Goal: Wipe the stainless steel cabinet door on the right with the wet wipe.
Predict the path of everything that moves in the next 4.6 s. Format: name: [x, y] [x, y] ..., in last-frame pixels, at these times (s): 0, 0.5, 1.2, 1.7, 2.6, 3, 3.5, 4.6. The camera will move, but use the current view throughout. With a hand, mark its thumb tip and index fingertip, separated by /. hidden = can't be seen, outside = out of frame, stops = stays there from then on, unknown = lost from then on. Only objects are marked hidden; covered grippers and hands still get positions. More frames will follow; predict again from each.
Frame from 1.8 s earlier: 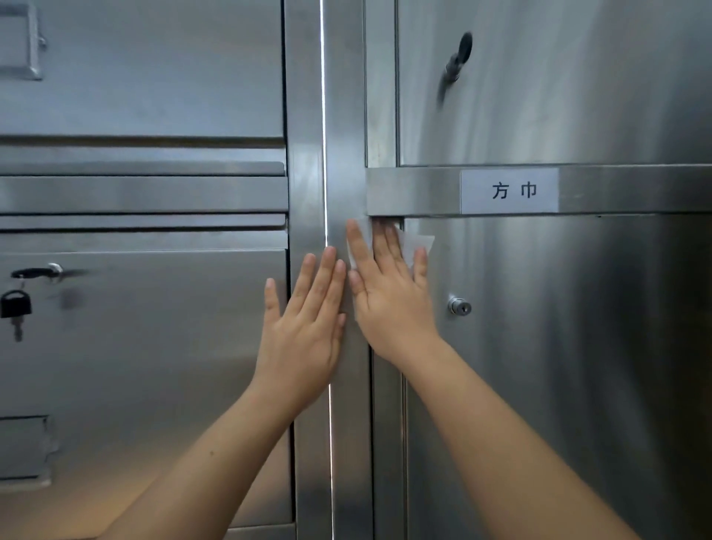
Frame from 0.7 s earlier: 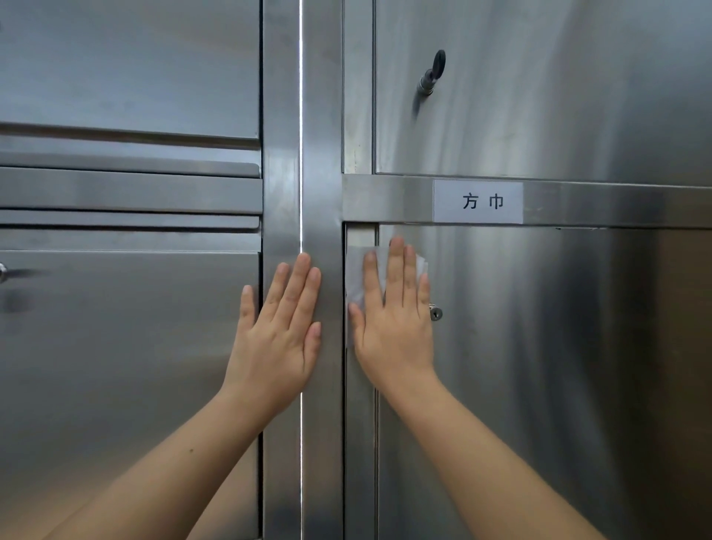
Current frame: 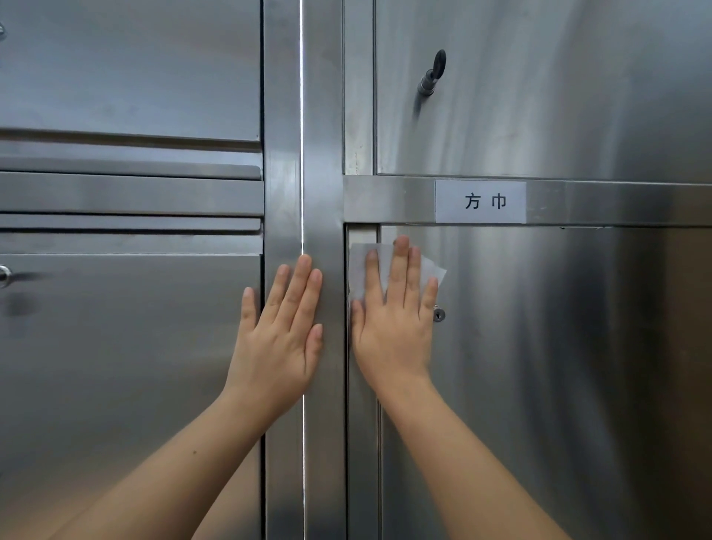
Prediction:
white wet wipe: [392, 281] [391, 285] [387, 314] [392, 380] [395, 517] outside outside outside
left hand: [315, 321]/[308, 268] [313, 320]/[307, 267] [323, 375]/[312, 324] [325, 454]/[313, 403] outside/[315, 530] outside outside outside
right hand: [364, 295]/[379, 251] [362, 297]/[378, 252] [361, 330]/[378, 287] [363, 398]/[377, 354] [370, 537]/[380, 491] outside outside outside

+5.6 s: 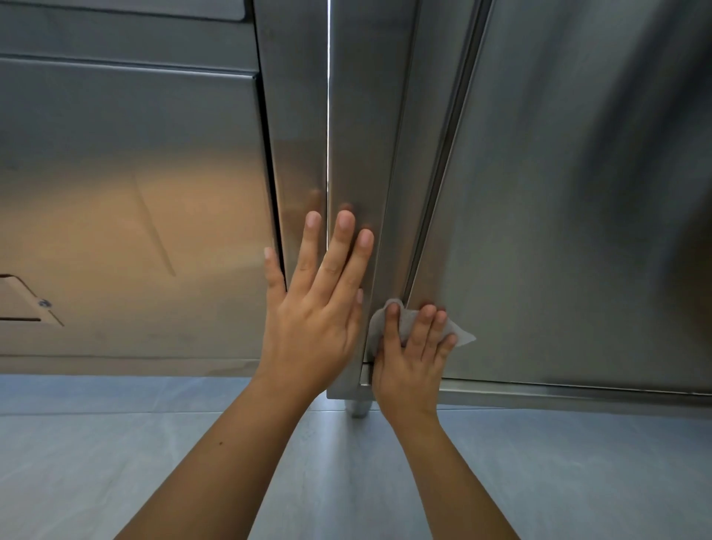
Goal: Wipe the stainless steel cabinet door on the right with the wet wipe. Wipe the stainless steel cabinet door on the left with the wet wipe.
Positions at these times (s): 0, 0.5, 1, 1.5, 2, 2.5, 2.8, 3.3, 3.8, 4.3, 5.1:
white wet wipe: [414, 331] [455, 208] outside hidden hidden hidden hidden hidden hidden hidden hidden
left hand: [353, 280]/[356, 219] [357, 215]/[354, 135] outside unknown
right hand: [386, 335]/[406, 296] [414, 230]/[446, 156] outside unknown

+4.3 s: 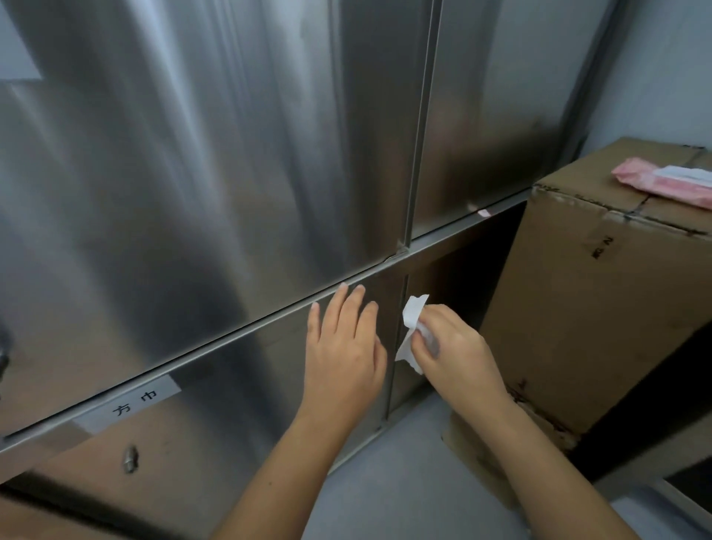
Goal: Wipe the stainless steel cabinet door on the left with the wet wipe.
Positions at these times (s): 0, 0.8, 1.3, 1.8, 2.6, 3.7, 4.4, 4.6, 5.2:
white wet wipe: [414, 328] [421, 274] [427, 267] [413, 281] [406, 284] [404, 288] [404, 283] [403, 285] [399, 310]
left hand: [368, 334]/[368, 312] [383, 275]/[383, 260] [408, 291]/[399, 276] [392, 307]/[392, 282] [383, 303]/[384, 281] [384, 303]/[385, 281] [384, 303]/[386, 281] [384, 305]/[384, 286] [382, 340]/[381, 326]
right hand: [412, 345]/[415, 329] [420, 278]/[419, 268] [432, 280]/[427, 263] [414, 289]/[414, 274] [391, 294]/[404, 279] [392, 294]/[405, 279] [392, 288]/[405, 271] [391, 293]/[404, 277] [389, 320]/[397, 303]

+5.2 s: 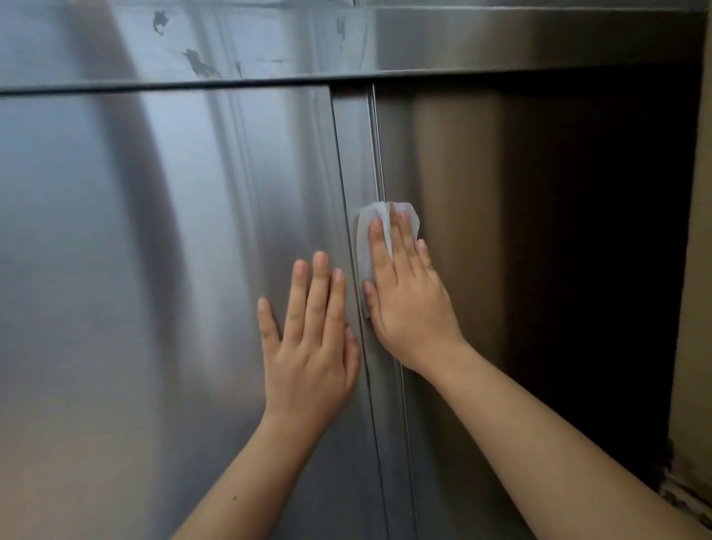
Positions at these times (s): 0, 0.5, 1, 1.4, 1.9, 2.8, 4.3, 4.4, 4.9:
white wet wipe: [386, 245] [396, 327] [408, 431] [413, 478] [420, 529] outside outside outside outside
left hand: [341, 319]/[328, 265] [352, 402]/[337, 358] [365, 496]/[350, 460] [367, 524]/[356, 487] outside/[357, 522] outside outside stops
right hand: [366, 274]/[377, 217] [379, 358]/[390, 307] [392, 458]/[398, 413] [399, 499]/[407, 455] outside/[410, 504] outside/[416, 532] outside outside outside

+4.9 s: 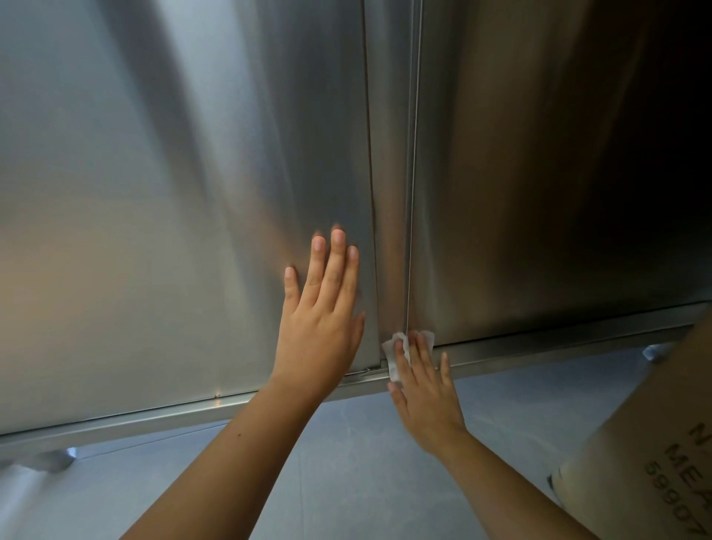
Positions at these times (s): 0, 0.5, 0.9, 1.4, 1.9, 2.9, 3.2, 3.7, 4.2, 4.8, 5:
white wet wipe: [408, 354] [410, 294] [414, 190] outside hidden hidden hidden hidden hidden hidden hidden
left hand: [357, 309]/[345, 243] [349, 273]/[338, 208] [328, 195]/[294, 106] outside unknown
right hand: [394, 365]/[403, 343] [391, 309]/[402, 273] [389, 223]/[406, 165] outside unknown

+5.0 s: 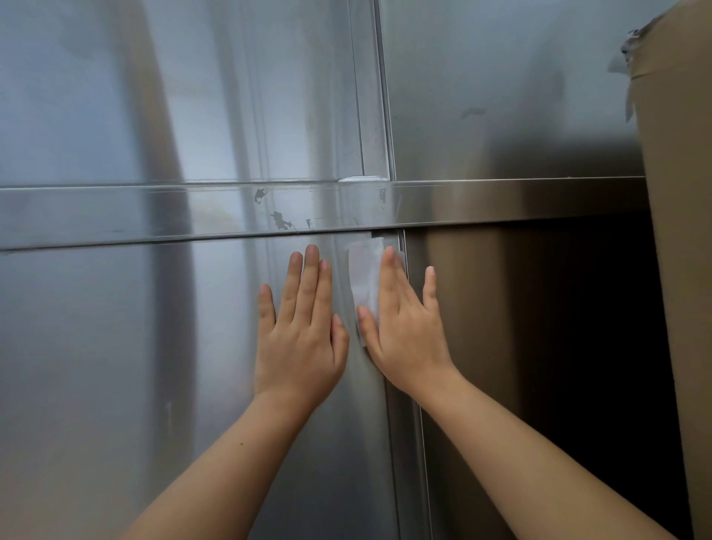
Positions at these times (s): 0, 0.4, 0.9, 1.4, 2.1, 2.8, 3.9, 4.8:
white wet wipe: [373, 284] [370, 277] [370, 285] [371, 299] [376, 312] [381, 408] outside outside
left hand: [330, 310]/[315, 259] [330, 312]/[315, 260] [331, 312]/[316, 260] [330, 313]/[316, 261] [338, 382]/[328, 327] [350, 471]/[337, 418] outside outside
right hand: [361, 302]/[386, 252] [352, 296]/[367, 245] [356, 303]/[367, 252] [357, 317]/[369, 266] [355, 334]/[371, 277] [365, 434]/[381, 377] outside outside

